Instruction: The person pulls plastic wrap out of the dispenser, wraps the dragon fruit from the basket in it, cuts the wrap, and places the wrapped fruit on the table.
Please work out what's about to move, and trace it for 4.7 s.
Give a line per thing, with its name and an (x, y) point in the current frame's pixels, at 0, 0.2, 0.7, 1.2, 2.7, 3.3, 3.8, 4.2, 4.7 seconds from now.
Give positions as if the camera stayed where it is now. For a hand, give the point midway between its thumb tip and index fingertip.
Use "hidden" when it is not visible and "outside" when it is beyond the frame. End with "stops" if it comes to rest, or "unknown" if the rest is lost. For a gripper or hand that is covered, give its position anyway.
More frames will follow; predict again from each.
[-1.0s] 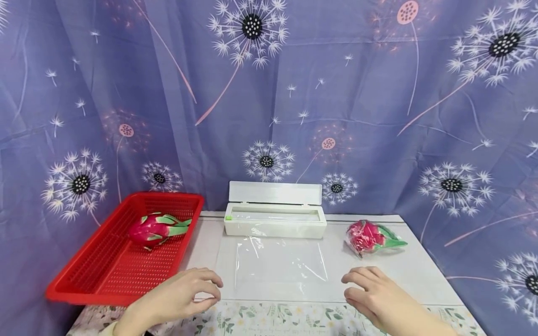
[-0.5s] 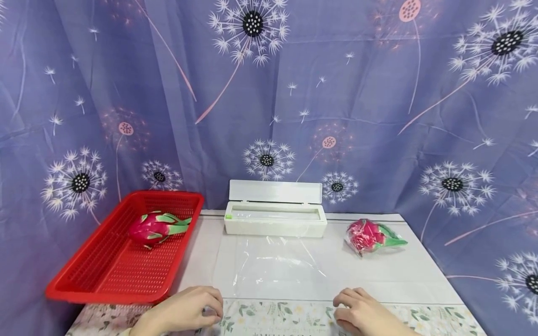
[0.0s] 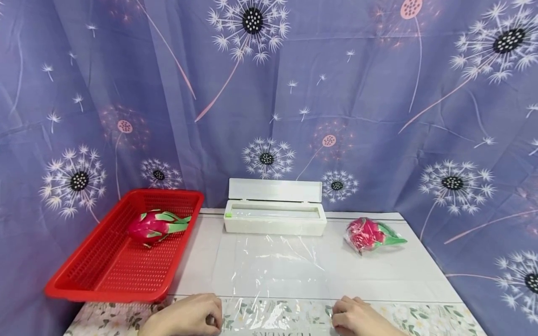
left hand: (221, 334) outside outside (214, 329) (190, 246) (167, 216) (161, 223) (159, 226) (163, 224)
right hand: (338, 331) (338, 333) outside (343, 312) (320, 255) stops

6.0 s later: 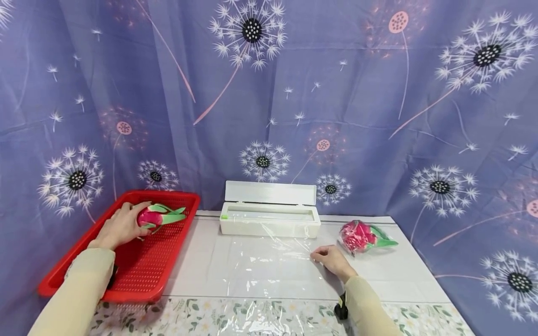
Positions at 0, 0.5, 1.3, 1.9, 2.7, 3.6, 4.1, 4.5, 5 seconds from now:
pink dragon fruit with green leaves: (153, 218) (157, 201) (210, 200) (253, 232) (273, 259) (276, 264) stops
left hand: (152, 217) (156, 201) (210, 202) (256, 233) (276, 258) (278, 264) (281, 266) (284, 267) (276, 266)

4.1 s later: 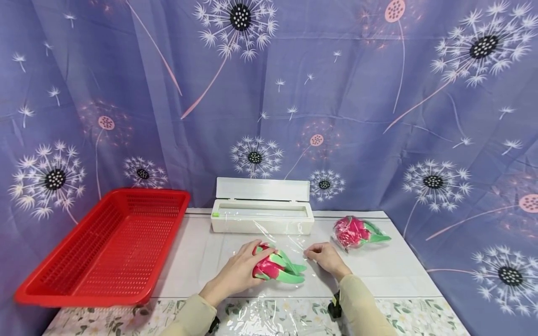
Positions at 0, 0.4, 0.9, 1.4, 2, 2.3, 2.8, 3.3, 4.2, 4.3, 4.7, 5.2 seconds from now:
sheet of clear plastic wrap: (260, 285) (260, 285) (261, 284) (262, 283) (264, 284) (266, 283) (266, 280) (266, 270) (267, 258) stops
left hand: (274, 265) (277, 266) (269, 266) (244, 293) (218, 333) (217, 335) (212, 335) (213, 313) (219, 259) (221, 255) (223, 247) (230, 245)
right hand: (308, 254) (307, 254) (308, 254) (316, 256) (321, 322) (324, 330) (325, 327) (327, 306) (321, 259) (319, 256) (315, 251) (310, 249)

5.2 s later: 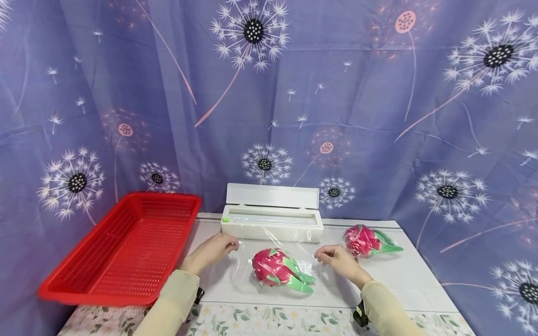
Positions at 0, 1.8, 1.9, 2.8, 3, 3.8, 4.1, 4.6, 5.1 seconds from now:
pink dragon fruit with green leaves: (277, 269) (276, 257) (277, 258) (278, 257) (278, 257) (275, 255) (277, 252) (277, 245) (277, 245)
sheet of clear plastic wrap: (276, 262) (274, 257) (275, 257) (278, 256) (277, 255) (274, 253) (276, 250) (278, 241) (276, 241)
right hand: (319, 256) (313, 256) (313, 256) (305, 250) (289, 262) (279, 256) (281, 252) (280, 247) (280, 245)

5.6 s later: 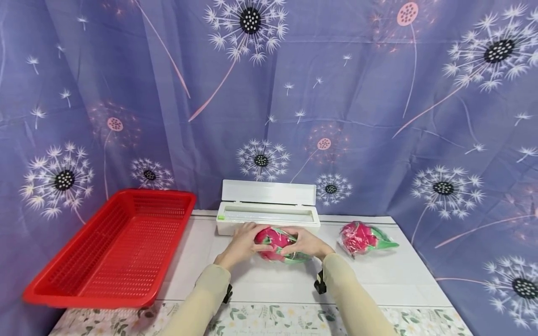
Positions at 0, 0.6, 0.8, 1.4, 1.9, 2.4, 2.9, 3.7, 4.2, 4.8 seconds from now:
sheet of clear plastic wrap: (277, 243) (276, 246) (276, 246) (243, 243) stops
small green slide cutter: (220, 217) (220, 217) (220, 217) (220, 217) (220, 217) (220, 217) (220, 216) (222, 218) (226, 218) (231, 219)
left hand: (275, 237) (278, 237) (278, 237) (263, 229) (240, 221) (228, 217) (230, 221) (231, 228) stops
right hand: (280, 241) (287, 245) (289, 246) (281, 229) (257, 224) (232, 217) (224, 217) (224, 219) (228, 219) (234, 219)

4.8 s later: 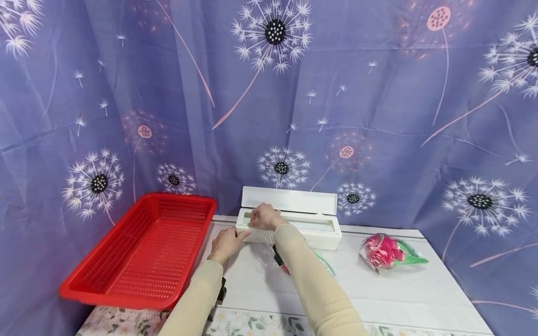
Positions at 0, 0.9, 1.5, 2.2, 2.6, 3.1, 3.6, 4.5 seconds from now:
small green slide cutter: (250, 225) (258, 226) hidden hidden hidden hidden hidden (318, 231)
right hand: (253, 226) (262, 227) (263, 226) (280, 227) (289, 230) (294, 232) (309, 233) (323, 234)

